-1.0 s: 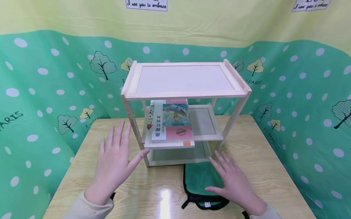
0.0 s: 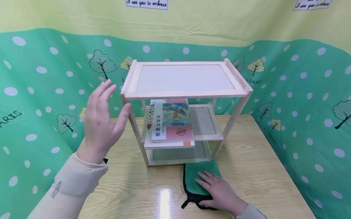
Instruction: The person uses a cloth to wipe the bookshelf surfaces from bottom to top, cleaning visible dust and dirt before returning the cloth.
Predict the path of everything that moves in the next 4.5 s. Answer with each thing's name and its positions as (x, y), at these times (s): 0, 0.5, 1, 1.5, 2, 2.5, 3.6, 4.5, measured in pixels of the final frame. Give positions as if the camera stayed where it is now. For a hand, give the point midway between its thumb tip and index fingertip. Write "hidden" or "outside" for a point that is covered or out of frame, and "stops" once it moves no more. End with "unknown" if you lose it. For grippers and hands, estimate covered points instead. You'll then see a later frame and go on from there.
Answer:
green cloth with black trim: (203, 182) (203, 182) (203, 177) (205, 173) (204, 163) (198, 154) (196, 160) (183, 160)
left hand: (117, 95) (126, 92) (133, 92) (131, 94) stops
right hand: (195, 193) (198, 193) (198, 185) (202, 174) (203, 160) (198, 154) (191, 165) (177, 166)

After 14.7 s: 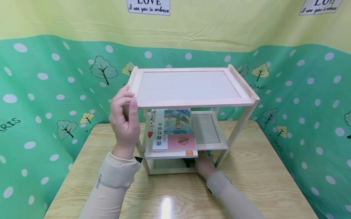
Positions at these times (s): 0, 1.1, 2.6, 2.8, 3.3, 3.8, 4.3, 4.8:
green cloth with black trim: (201, 156) (193, 162) (182, 161) (180, 161) (176, 161) (175, 161) (177, 162) (180, 166)
right hand: (195, 157) (189, 167) (181, 160) (181, 156) (176, 151) (177, 154) (176, 162) (177, 171)

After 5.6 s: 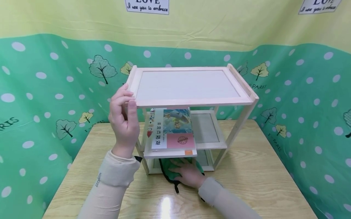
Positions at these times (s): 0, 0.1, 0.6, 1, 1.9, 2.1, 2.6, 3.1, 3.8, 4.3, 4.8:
green cloth with black trim: (179, 168) (179, 168) (169, 168) (167, 168) (174, 167) (179, 167) (192, 165) (198, 165) (203, 165) (206, 166) (202, 166)
right hand: (169, 176) (167, 176) (156, 176) (152, 175) (163, 172) (168, 172) (182, 172) (192, 172) (195, 170) (197, 172) (194, 173)

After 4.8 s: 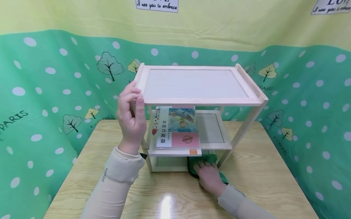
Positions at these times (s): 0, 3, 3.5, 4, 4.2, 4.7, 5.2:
green cloth with black trim: (205, 166) (168, 164) (169, 166) (170, 171) (174, 172) (189, 174) (201, 173)
right hand: (198, 172) (154, 168) (157, 177) (161, 183) (163, 183) (180, 175) (192, 176)

